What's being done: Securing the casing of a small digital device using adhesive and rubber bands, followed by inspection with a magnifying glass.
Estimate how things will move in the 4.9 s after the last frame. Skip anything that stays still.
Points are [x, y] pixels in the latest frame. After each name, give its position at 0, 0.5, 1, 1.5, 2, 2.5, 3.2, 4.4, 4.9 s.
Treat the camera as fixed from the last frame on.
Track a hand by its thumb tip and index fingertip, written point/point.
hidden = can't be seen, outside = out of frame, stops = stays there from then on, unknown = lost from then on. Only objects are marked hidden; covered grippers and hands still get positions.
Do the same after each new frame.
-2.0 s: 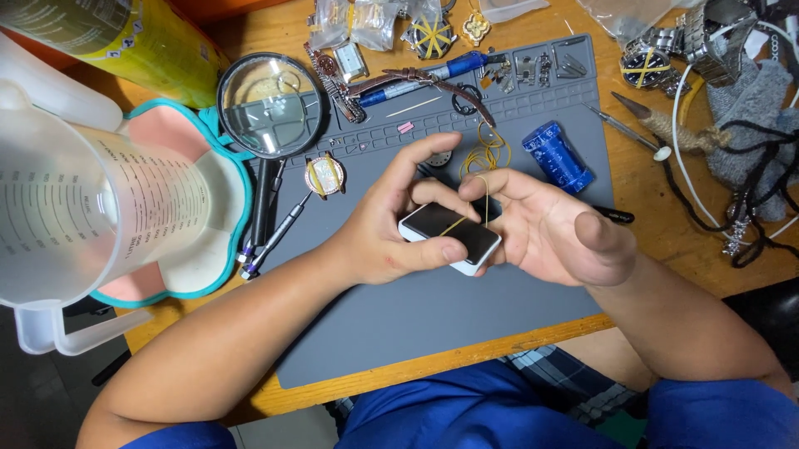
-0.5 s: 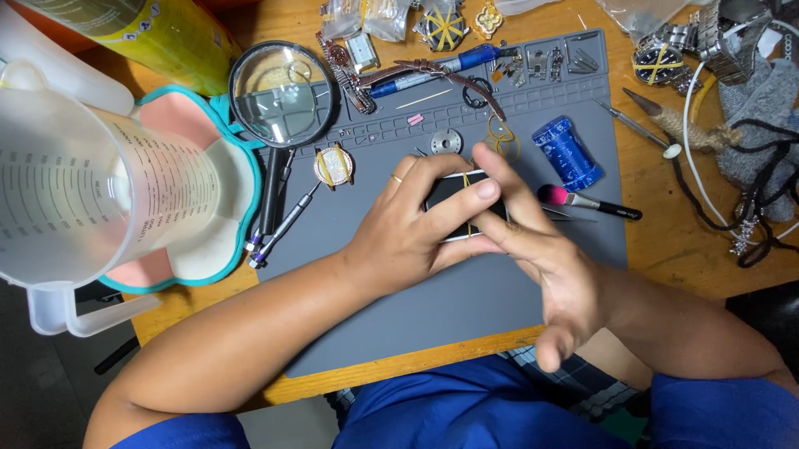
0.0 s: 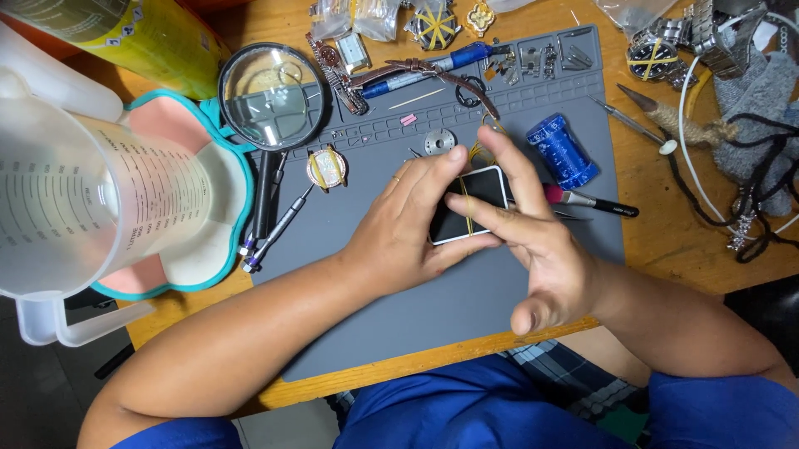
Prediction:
black and white digital timer: [468, 206] [467, 209] [447, 196] [438, 178] [437, 182] [449, 204] [448, 197] [448, 179] [449, 233]
yellow rubber band: [468, 216] [463, 214] [445, 188] [438, 178] [424, 184] [449, 206] [445, 202] hidden hidden
pink-tipped brush: [589, 202] [589, 202] [589, 202] [620, 199] [471, 208] [484, 217] [554, 177] hidden hidden
left hand: [493, 245]/[457, 156] [486, 234]/[461, 168] [461, 202]/[452, 135] [412, 142]/[464, 129] [416, 149]/[463, 142] [431, 166]/[475, 176] [428, 161]/[476, 162] [436, 193]/[456, 160] [454, 250]/[473, 204]
right hand: [523, 326]/[456, 201] [491, 286]/[457, 206] [706, 137]/[685, 117] [641, 219]/[651, 191] [492, 233]/[481, 199] [527, 223]/[506, 200] [584, 203]/[574, 172] [453, 148]/[478, 35] unknown

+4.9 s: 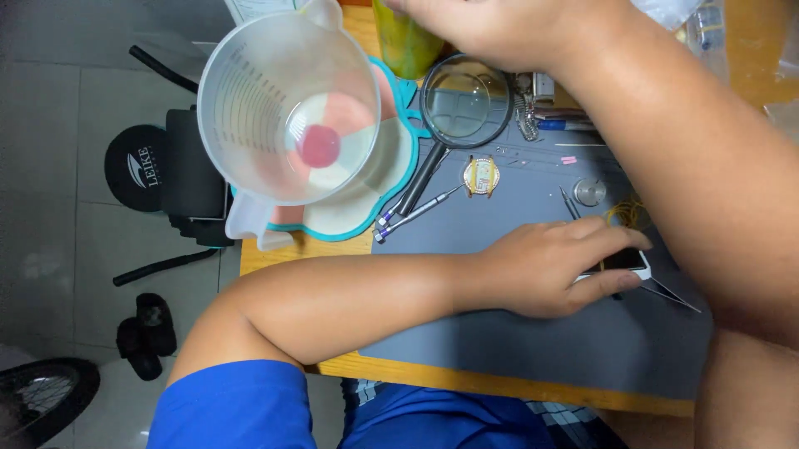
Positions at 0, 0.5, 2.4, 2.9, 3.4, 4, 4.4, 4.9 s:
black and white digital timer: [617, 264] [618, 210] [641, 298] [644, 295] [622, 271] [606, 195] [607, 195] [597, 210]
yellow rubber band: hidden [616, 215] hidden hidden [613, 275] [605, 196] [607, 196] [593, 211]
yellow rubber band: hidden hidden hidden hidden hidden hidden [679, 232] [730, 196]
left hand: [631, 280]/[646, 246] [610, 192]/[641, 167] [645, 290]/[644, 292] [652, 289]/[638, 295] [637, 240]/[632, 271] [600, 157]/[633, 158] [606, 166]/[640, 154] [597, 166]/[639, 193]

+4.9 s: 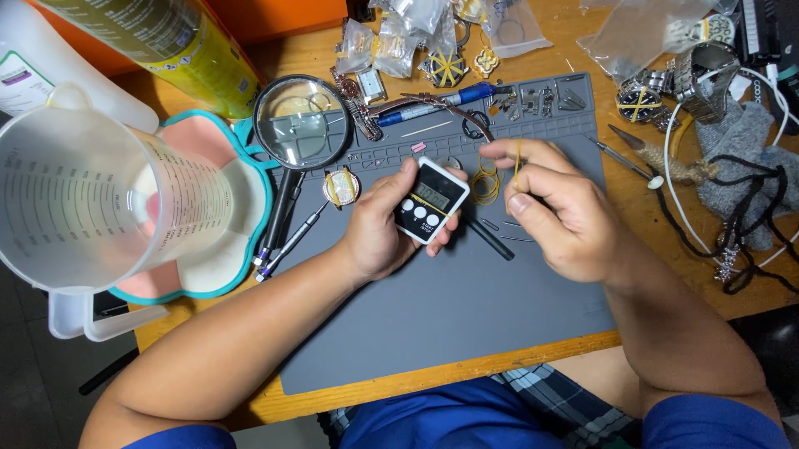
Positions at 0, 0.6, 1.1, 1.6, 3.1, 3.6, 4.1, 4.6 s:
black and white digital timer: [431, 201] [449, 208] [474, 206] [488, 208] [488, 176] [487, 175] [486, 183] [485, 182]
yellow rubber band: [428, 203] [447, 211] [471, 209] [484, 210] [486, 179] [487, 176] [486, 186] [484, 194]
yellow rubber band: [517, 160] [520, 162] [507, 167] [516, 166] [577, 163] [564, 155] [562, 163] [558, 166]
left hand: [412, 162]/[465, 173] [427, 171]/[470, 170] [467, 220]/[473, 157] [477, 251]/[473, 158] [464, 226]/[444, 162] [467, 229]/[448, 172] [463, 239]/[445, 190] [462, 234]/[440, 201]
right hand: [513, 196]/[509, 214] [486, 201]/[496, 176] [494, 209]/[499, 196] [508, 204]/[500, 192] [493, 233]/[545, 176] [496, 226]/[531, 180] [499, 236]/[531, 190] [496, 234]/[527, 194]

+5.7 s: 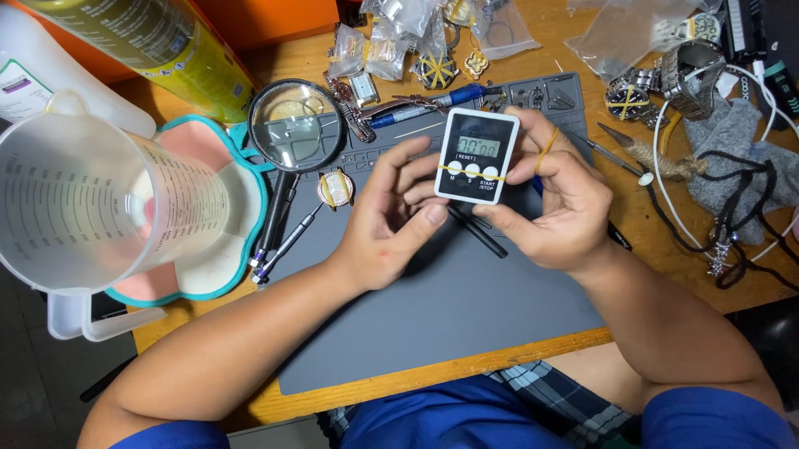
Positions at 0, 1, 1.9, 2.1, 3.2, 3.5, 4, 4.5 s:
black and white digital timer: [477, 156] [466, 178] [464, 181] [465, 180] [442, 229] [444, 238] stops
yellow rubber band: [473, 173] [466, 195] [462, 204] [463, 203] [439, 219] [444, 231] [439, 229] [439, 226]
yellow rubber band: [547, 150] [538, 166] [533, 175] [538, 170] [492, 184] [480, 200] stops
left hand: [443, 212]/[436, 156] [453, 225]/[428, 135] [451, 229]/[420, 143] [452, 230]/[423, 141] [429, 179]/[468, 235] [432, 178]/[454, 249] [426, 174]/[444, 259] [426, 171]/[442, 255]
right hand: [478, 206]/[510, 182] [476, 220]/[508, 193] [476, 223]/[508, 206] [474, 224]/[513, 194] [472, 208]/[466, 176] [474, 223]/[455, 195] [468, 221]/[455, 200] [470, 219]/[457, 201]

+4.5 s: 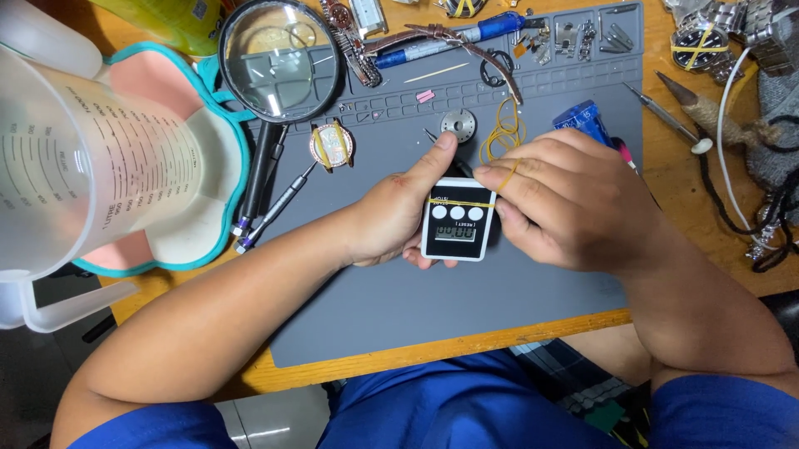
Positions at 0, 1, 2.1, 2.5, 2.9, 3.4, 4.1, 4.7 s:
black and white digital timer: [458, 220] [458, 222] [502, 164] [498, 199] [492, 207] [464, 156] [468, 127] [479, 151]
yellow rubber band: [459, 203] [459, 205] [472, 162] [470, 208] [466, 213] [436, 176] [443, 151] [452, 171]
yellow rubber band: [507, 177] [509, 179] [577, 112] [555, 147] [512, 192] [491, 190] [528, 186] [536, 247]
left hand: [447, 134]/[459, 238] [450, 139]/[456, 245] [458, 169]/[481, 105] [499, 229]/[503, 157] [495, 237]/[513, 158] [481, 193]/[468, 109] [501, 160]/[464, 67] [493, 185]/[480, 105]
right hand: [498, 197]/[484, 174] [498, 195]/[484, 177] [536, 162]/[545, 136] [532, 195]/[547, 187] [512, 237]/[524, 230] [494, 262]/[507, 240] [540, 292]/[557, 268] [537, 348]/[561, 342]

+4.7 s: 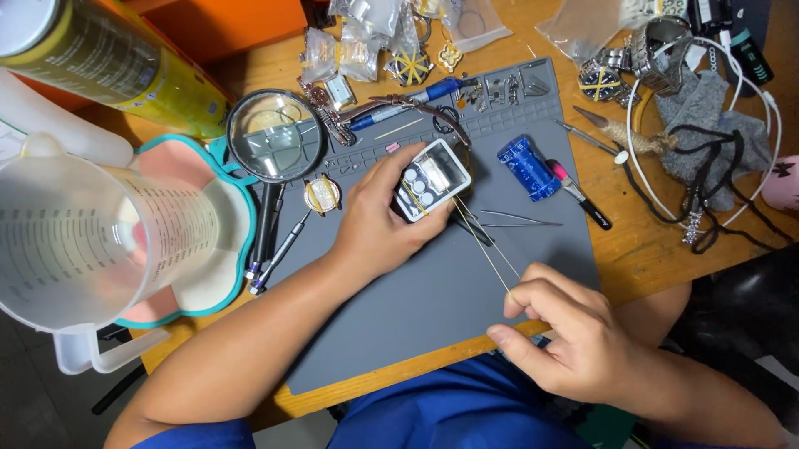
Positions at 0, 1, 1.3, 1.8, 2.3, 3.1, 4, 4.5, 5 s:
black and white digital timer: [432, 180] [434, 209] [438, 224] [445, 259] [442, 300] [461, 267] [457, 234] [451, 225] [454, 224]
yellow rubber band: [413, 197] [413, 212] [419, 221] [419, 250] [421, 281] [440, 262] [438, 237] stops
yellow rubber band: [484, 247] [465, 237] [458, 230] [458, 252] [453, 299] [476, 271] [473, 237] [467, 222] [471, 219]
left hand: [447, 204]/[427, 145] [447, 233]/[446, 212] [451, 249]/[454, 223] [423, 278]/[473, 248] [414, 326]/[479, 294] [452, 303]/[493, 244] [461, 265]/[475, 202] [462, 255]/[468, 195] [460, 247]/[464, 189]
right hand: [496, 326]/[513, 318] [492, 284]/[498, 287] [497, 251]/[497, 272] [494, 276]/[496, 278] [508, 281]/[512, 299] [571, 298]/[478, 243] [557, 319]/[477, 220] [521, 315]/[462, 220] [506, 262]/[498, 201]

